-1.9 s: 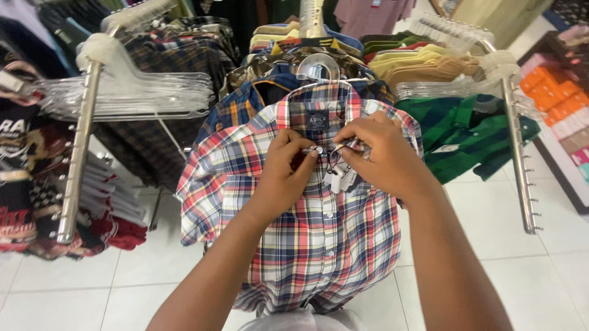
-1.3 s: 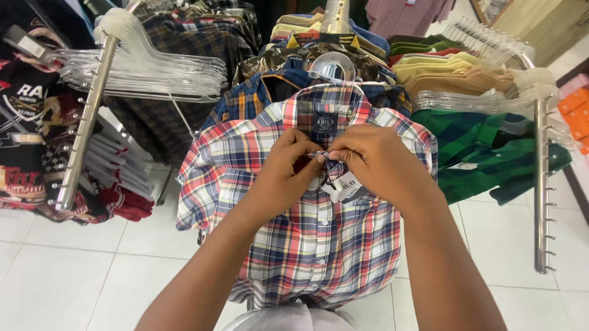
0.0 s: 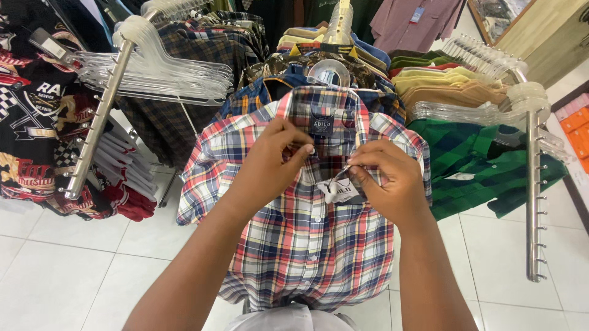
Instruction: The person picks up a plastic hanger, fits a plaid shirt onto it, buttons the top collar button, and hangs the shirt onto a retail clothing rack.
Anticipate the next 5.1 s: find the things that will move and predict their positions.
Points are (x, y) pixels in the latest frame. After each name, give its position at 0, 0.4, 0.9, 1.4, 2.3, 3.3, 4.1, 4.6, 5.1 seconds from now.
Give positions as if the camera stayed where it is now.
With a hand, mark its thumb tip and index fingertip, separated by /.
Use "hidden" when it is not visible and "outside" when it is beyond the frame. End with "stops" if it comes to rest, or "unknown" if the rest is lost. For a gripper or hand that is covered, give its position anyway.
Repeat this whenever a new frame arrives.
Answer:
left hand: (309, 148)/(312, 146) (312, 165)/(323, 147) (315, 160)/(319, 155) (318, 158)/(323, 156) (319, 158)/(325, 161) (323, 154)/(327, 162) (321, 157)/(327, 165) (322, 155)/(334, 163) (320, 158)/(327, 170)
right hand: (348, 163)/(346, 163) (365, 163)/(364, 167) (375, 158)/(367, 162) (333, 149)/(328, 149) (324, 170)/(334, 160) (334, 169)/(340, 168) (328, 160)/(329, 155) (328, 160)/(330, 161) (326, 162)/(330, 161)

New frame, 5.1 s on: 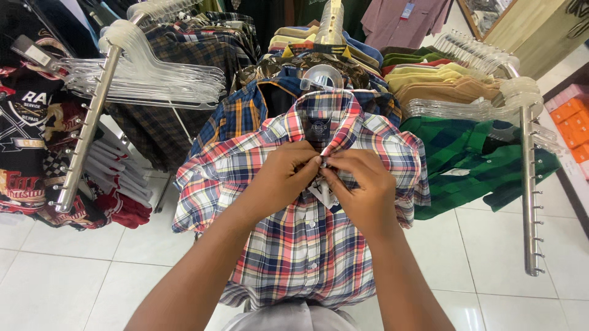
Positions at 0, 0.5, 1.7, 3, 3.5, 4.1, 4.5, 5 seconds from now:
red, white and navy plaid shirt: (306, 206) (306, 208) (307, 206) (312, 258) (270, 309) (308, 316) (336, 319) (342, 319)
clear plastic hanger: (326, 94) (326, 94) (326, 94) (362, 184) (310, 248) (352, 216) (363, 233) (348, 235)
left hand: (316, 160)/(324, 171) (321, 160)/(326, 168) (310, 157)/(308, 157) (253, 212)/(241, 187) (225, 266)/(206, 249) (205, 232)/(200, 230) (258, 272)/(253, 231) (262, 267)/(247, 253)
right hand: (323, 164)/(327, 163) (327, 168)/(327, 172) (325, 165)/(325, 170) (384, 217)/(391, 176) (360, 288)/(377, 240) (430, 268)/(448, 252) (460, 261)/(448, 246) (471, 261)/(466, 249)

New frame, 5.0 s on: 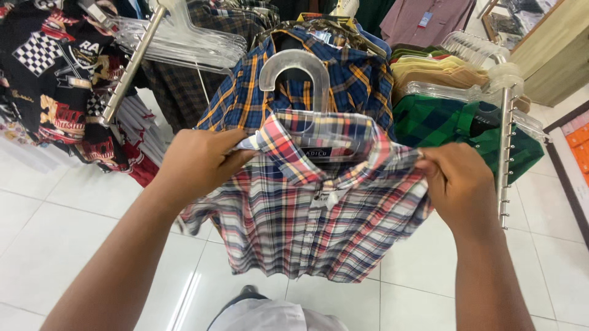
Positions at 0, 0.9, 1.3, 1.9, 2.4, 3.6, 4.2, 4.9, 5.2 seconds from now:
red, white and navy plaid shirt: (311, 202) (269, 180) (275, 173) (291, 175) (291, 140) (294, 152) (305, 149) (294, 151) (293, 150)
clear plastic hanger: (318, 115) (284, 113) (306, 99) (329, 107) (318, 41) (325, 61) (328, 56) (323, 61) (317, 59)
left hand: (254, 154)/(244, 147) (208, 133)/(206, 141) (235, 116)/(233, 126) (237, 123)/(235, 120) (247, 65)/(238, 66) (259, 96)/(254, 68) (216, 69)/(213, 76) (217, 80)/(215, 84) (208, 85)/(207, 90)
right hand: (417, 163)/(416, 157) (343, 147)/(356, 149) (353, 142)/(358, 144) (367, 155)/(376, 140) (360, 94)/(366, 76) (372, 117)/(391, 92) (405, 131)/(418, 127) (373, 117)/(379, 109) (388, 107)/(398, 106)

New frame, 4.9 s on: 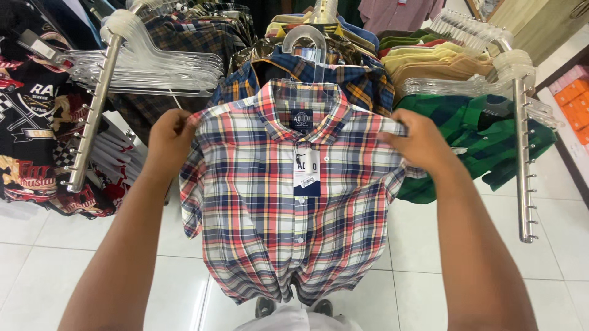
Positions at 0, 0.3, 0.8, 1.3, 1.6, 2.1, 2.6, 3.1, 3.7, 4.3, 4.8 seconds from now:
red, white and navy plaid shirt: (296, 191) (295, 190) (294, 192) (294, 194) (294, 194) (291, 195) (289, 214) (343, 272) outside (542, 324) (555, 240)
clear plastic hanger: (313, 81) (306, 79) (308, 83) (306, 88) (302, 89) (300, 88) (322, 118) (460, 231) outside outside (588, 181)
left hand: (193, 118)/(192, 121) (184, 124)/(184, 129) (208, 119)/(209, 113) (178, 114)/(187, 98) (249, 128)/(240, 99) (230, 131)/(225, 118) (204, 152)/(196, 143) (260, 214)/(263, 208) (456, 325)/(463, 314) (485, 279)/(486, 270) (486, 199)/(485, 189)
right hand: (379, 138)/(384, 128) (393, 123)/(405, 122) (382, 129)/(385, 120) (369, 136)/(388, 97) (337, 139)/(348, 101) (354, 130)/(362, 107) (391, 165)/(403, 157) (461, 263)/(482, 250) outside outside outside

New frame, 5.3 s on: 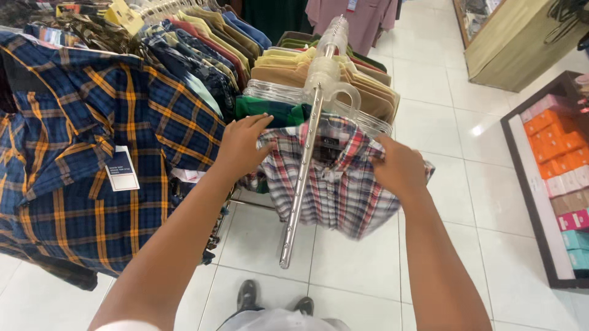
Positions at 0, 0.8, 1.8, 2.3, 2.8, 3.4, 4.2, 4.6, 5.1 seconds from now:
red, white and navy plaid shirt: (329, 179) (319, 155) (300, 162) (302, 169) (297, 196) (301, 195) (307, 175) (305, 178) (309, 173)
clear plastic hanger: (341, 120) (347, 112) (320, 122) (315, 118) hidden hidden hidden hidden hidden
left hand: (274, 142)/(272, 116) (264, 122)/(276, 115) (241, 137)/(243, 134) (229, 149)/(231, 155) (232, 160)/(233, 164) (226, 193)/(222, 183) (248, 203)/(245, 209) (246, 219)/(249, 217) (247, 223)/(249, 228)
right hand: (373, 159)/(376, 143) (369, 149)/(372, 136) (352, 158)/(359, 149) (363, 162)/(377, 158) (358, 171)/(379, 166) (365, 201)/(371, 200) (349, 216)/(353, 215) (352, 229)/(357, 220) (352, 228)/(350, 231)

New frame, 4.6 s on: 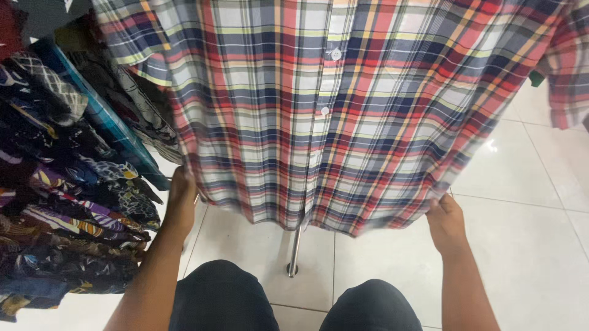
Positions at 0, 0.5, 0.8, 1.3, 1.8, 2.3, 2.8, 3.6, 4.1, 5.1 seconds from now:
red, white and navy plaid shirt: (331, 83) (334, 90) (339, 77) (341, 75) (329, 76) (338, 79) (332, 67) (314, 66) (315, 78) (321, 57)
left hand: (203, 171)/(212, 169) (215, 194)/(219, 205) (220, 130)/(207, 100) (207, 137)/(201, 139) (187, 143)/(197, 145) (199, 119)/(191, 105) (203, 96)/(174, 78) (246, 174)/(241, 177) (222, 190)/(215, 195) (213, 115)/(216, 109)
right hand: (427, 195)/(430, 181) (419, 200)/(414, 206) (441, 131)/(467, 103) (442, 160)/(442, 161) (424, 187)/(426, 183) (427, 159)/(440, 138) (470, 101)/(502, 84) (297, 75)/(301, 28) (252, 164)/(239, 138) (406, 133)/(409, 127)

